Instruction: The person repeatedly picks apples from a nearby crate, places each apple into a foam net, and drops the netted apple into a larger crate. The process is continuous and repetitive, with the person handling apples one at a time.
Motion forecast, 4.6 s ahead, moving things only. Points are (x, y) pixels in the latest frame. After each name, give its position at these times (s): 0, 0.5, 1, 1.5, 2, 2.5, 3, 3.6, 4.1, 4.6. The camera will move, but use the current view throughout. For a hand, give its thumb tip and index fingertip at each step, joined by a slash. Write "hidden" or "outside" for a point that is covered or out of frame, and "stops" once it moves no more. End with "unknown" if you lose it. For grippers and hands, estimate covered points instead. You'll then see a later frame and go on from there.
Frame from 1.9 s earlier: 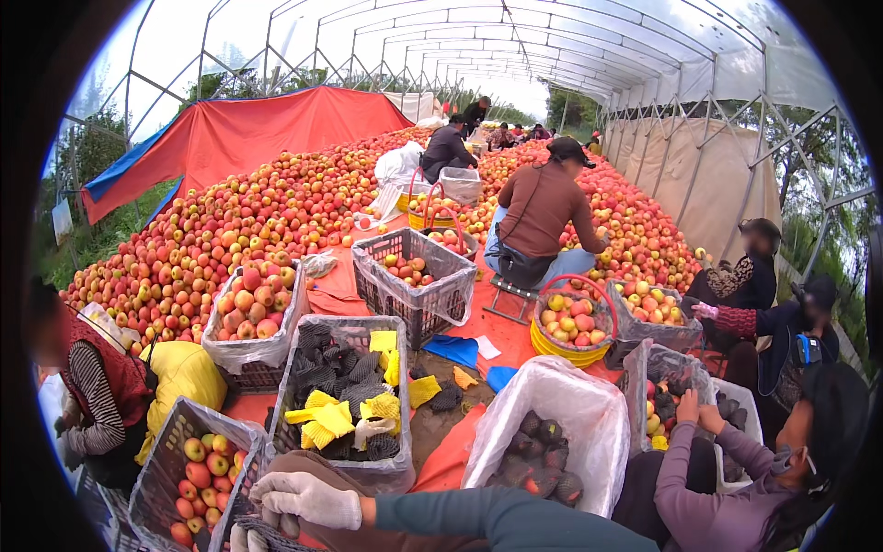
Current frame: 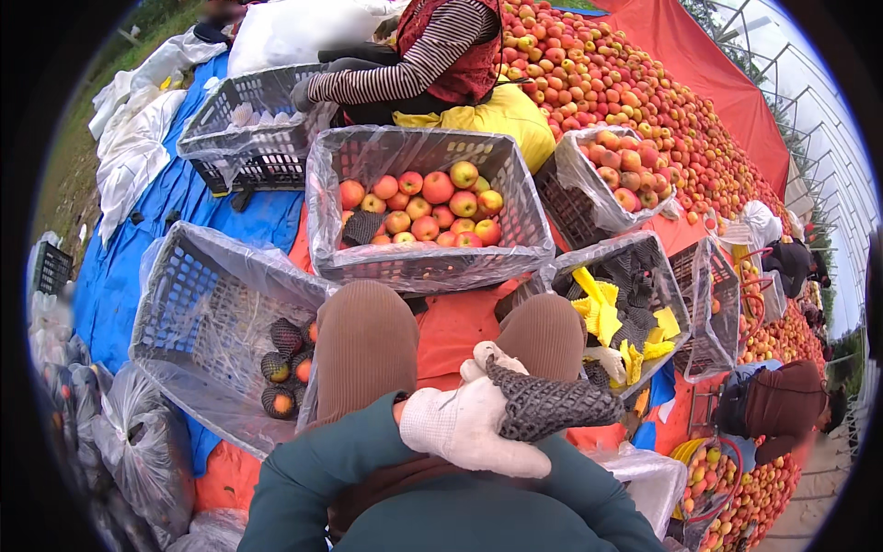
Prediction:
black foam net: (552, 403) (539, 325) (494, 279) (443, 222) (545, 310) (402, 310) (351, 302) (272, 307) hidden hidden
orange-red apple: hidden (479, 221) (456, 230) (483, 205) (550, 392) (377, 344) (347, 298) (272, 310) hidden hidden
left hand: (527, 462)/(550, 417) (516, 331)/(541, 318) (487, 261)/(498, 263) (463, 228)/(477, 221) (470, 445)/(529, 364) (378, 359)/(357, 304) (341, 299)/(318, 256) (269, 308)/(260, 295) (277, 327)/(265, 320) (238, 282)/(237, 279)
right hand: (499, 358)/(492, 354) (474, 212)/(476, 206) (457, 239)/(459, 226) (487, 226)/(503, 174) (506, 373)/(490, 352) (432, 373)/(449, 370) (392, 331)/(399, 330) (545, 275)/(544, 272) (661, 344)/(658, 346) (636, 303)/(639, 296)

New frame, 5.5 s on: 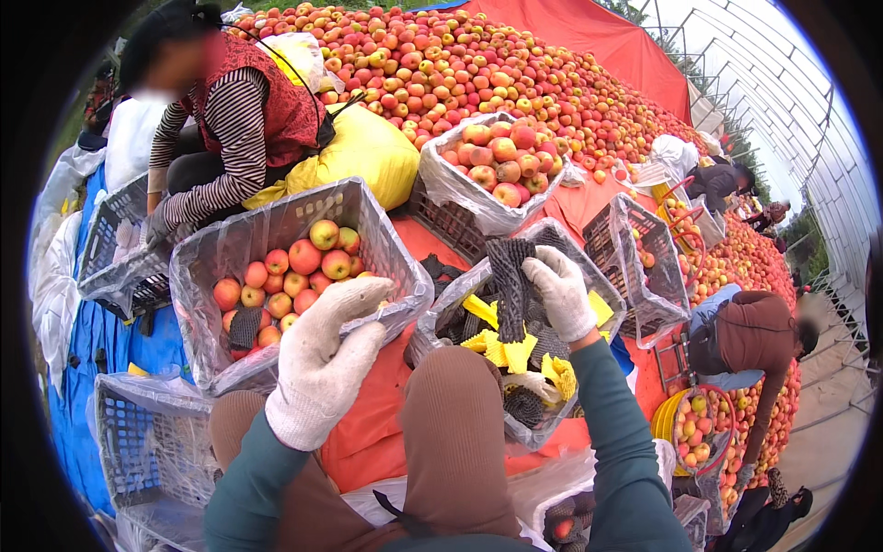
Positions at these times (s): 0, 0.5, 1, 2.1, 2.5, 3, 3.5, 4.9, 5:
black foam net: (509, 283) (471, 327) (494, 342) (332, 275) (280, 259) (337, 311) (347, 408) (218, 500) (218, 500)
yellow-orange apple: (387, 307) (387, 307) (387, 307) (390, 317) (335, 220) (327, 368) (328, 485) (220, 504) (220, 504)
left hand: (375, 332)/(384, 286) (389, 331)/(396, 314) (350, 364)/(378, 333) (329, 307)/(357, 301) (316, 250)/(327, 257) (240, 410)/(297, 344) outside/(276, 476) (170, 440)/(162, 427) (148, 402)/(147, 388)
right hand: (528, 268)/(526, 258) (425, 305)/(413, 280) (469, 281)/(447, 282) (394, 324)/(388, 308) (374, 205)/(379, 185) (408, 279)/(384, 267) (347, 465)/(351, 457) (577, 334)/(580, 324) (564, 327)/(569, 315)

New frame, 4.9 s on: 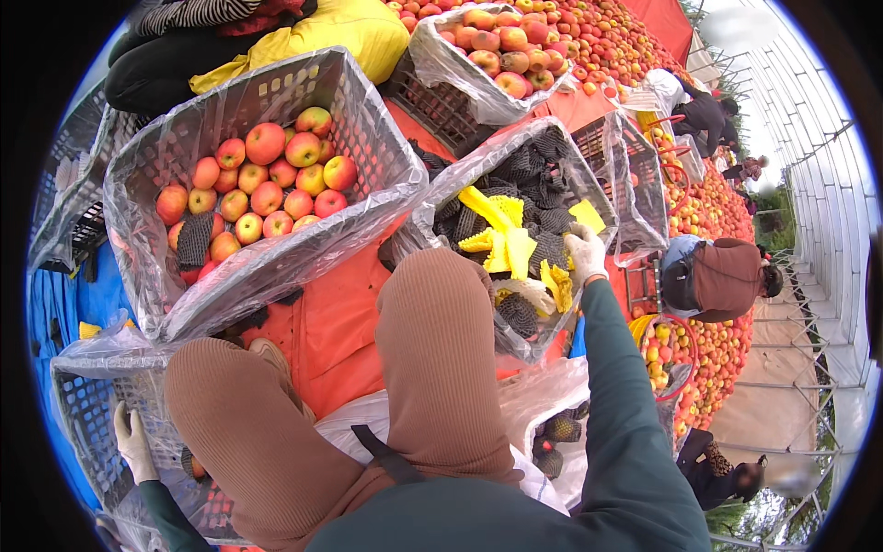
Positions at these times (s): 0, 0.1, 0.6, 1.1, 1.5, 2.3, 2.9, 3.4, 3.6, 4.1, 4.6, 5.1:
black foam net: hidden hidden (558, 216) (489, 382) (398, 476) (430, 421) (357, 307) (245, 229) (208, 212) (233, 354) outside (244, 526)
red and yellow apple: (339, 172) (339, 172) (339, 172) (339, 172) (339, 172) (339, 172) (339, 172) (318, 151) (314, 82) (295, 394) outside (236, 525)
left hand: (132, 417)/(121, 404) (98, 390)/(93, 371) (339, 319)/(373, 291) (458, 381)/(460, 321) (350, 455)/(342, 450) (423, 500)/(463, 455) (348, 376)/(375, 346) (258, 257)/(273, 233) (191, 217)/(218, 185) (223, 515)/(240, 363) outside (256, 539)/(180, 486)
right hand: (566, 237)/(567, 226) (551, 226)/(555, 215) (560, 193)/(561, 187) (487, 309)/(482, 240) (398, 422)/(377, 398) (373, 300)/(362, 311) (332, 158)/(328, 142) (317, 145)/(320, 129) (352, 54)/(314, 71) (353, 272)/(312, 249) (384, 502)/(376, 489) (338, 545)/outside

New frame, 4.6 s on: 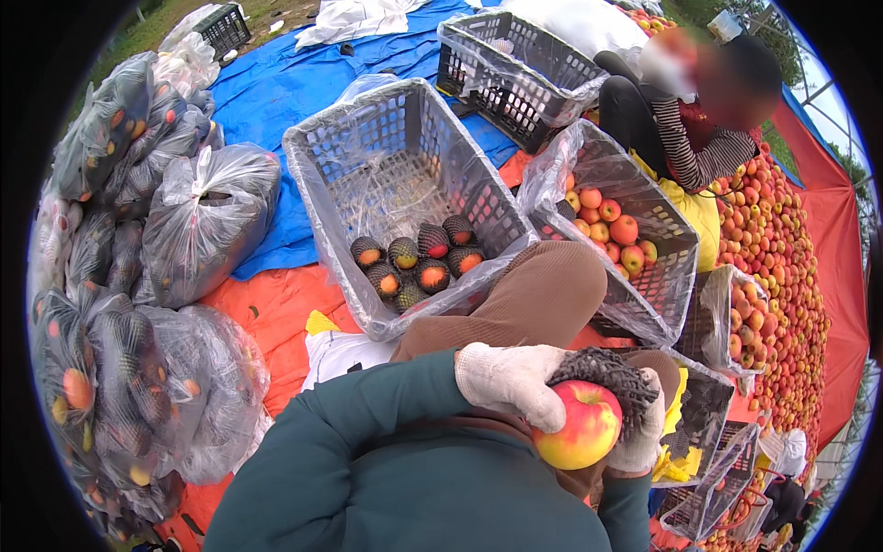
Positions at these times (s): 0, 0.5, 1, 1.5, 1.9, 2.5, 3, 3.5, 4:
black foam net: (610, 379) (586, 301) (557, 275) (555, 261) (505, 221) (380, 230) (357, 233) hidden hidden
red and yellow apple: (577, 424) (582, 295) (555, 267) (550, 261) (507, 215) (380, 229) (358, 233) hidden hidden
black foam net: hidden hidden hidden hidden hidden hidden hidden (671, 425) (724, 417)
left hand: (556, 434)/(616, 393) (573, 313)/(573, 248) (546, 262)/(546, 225) (529, 268)/(535, 224) (487, 204)/(495, 178) (384, 232)/(379, 212) (371, 234)/(367, 212) (555, 154)/(563, 150) (677, 318)/(686, 323)
right hand: (640, 386)/(635, 381) (570, 382)/(583, 376) (635, 322)/(641, 318) (588, 288)/(598, 280) (630, 258)/(635, 242) (690, 349)/(691, 345) (708, 451)/(709, 451) (674, 423)/(677, 427) (727, 435)/(729, 424)

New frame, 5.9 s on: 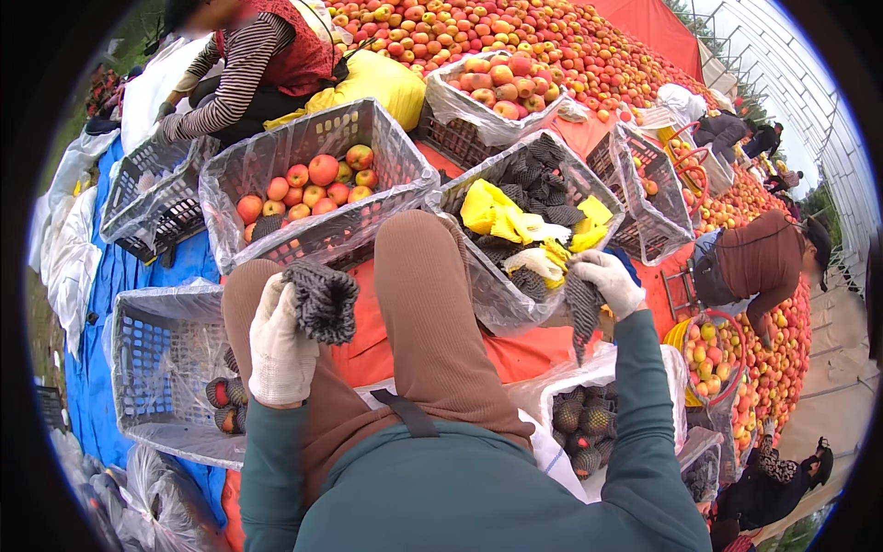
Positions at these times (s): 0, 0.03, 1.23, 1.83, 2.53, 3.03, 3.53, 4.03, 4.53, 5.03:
black foam net: (323, 302) (337, 298) (413, 351) (422, 382) (386, 388) (476, 381) (462, 441) (412, 429) (415, 248) (386, 197)
flat black foam net: (584, 306) (592, 326) hidden hidden hidden hidden hidden hidden hidden hidden
left hand: (292, 285)/(305, 272) (290, 285)/(304, 271) (399, 380)/(422, 328) (408, 443)/(430, 383) (368, 468)/(395, 414) (449, 433)/(477, 384) (417, 454)/(454, 406) (392, 498)/(439, 452) (415, 268)/(413, 296) (382, 200)/(387, 225)
right hand: (586, 275)/(585, 267) (592, 289)/(594, 281) (421, 274)/(418, 268) (410, 297)/(393, 302) (379, 305)/(362, 326) (487, 316)/(466, 318) (518, 380)/(503, 371) (348, 353)/(340, 350) (379, 150)/(379, 151) (374, 214)/(384, 210)

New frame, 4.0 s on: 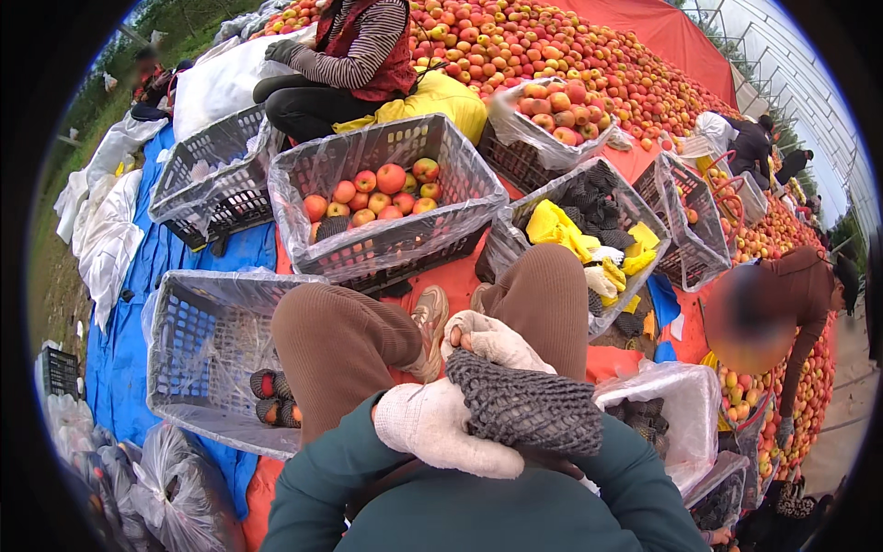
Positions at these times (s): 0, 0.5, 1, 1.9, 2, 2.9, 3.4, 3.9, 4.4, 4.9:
black foam net: (527, 406) (520, 251) (478, 205) (404, 165) (399, 160) (441, 161) (429, 153) (416, 168) (234, 241) (271, 365)
red apple: (425, 207) (425, 207) (425, 207) (446, 145) (431, 170) (429, 203) (418, 179) (413, 177) (239, 248) (267, 378)
left hand: (508, 470)/(557, 423) (527, 266)/(518, 293) (480, 207)/(484, 230) (392, 150)/(412, 149) (419, 159)/(426, 155) (394, 174)/(423, 161) (424, 172)/(408, 150) (405, 170)/(400, 153) (217, 244)/(223, 229) (271, 367)/(256, 355)
right hand: (463, 338)/(452, 336) (464, 162)/(462, 164) (443, 225)/(452, 222) (458, 136)/(453, 123) (431, 178)/(445, 141) (448, 166)/(433, 168) (448, 178)/(455, 165) (461, 157)/(464, 143) (478, 142)/(473, 141) (558, 125)/(553, 124)

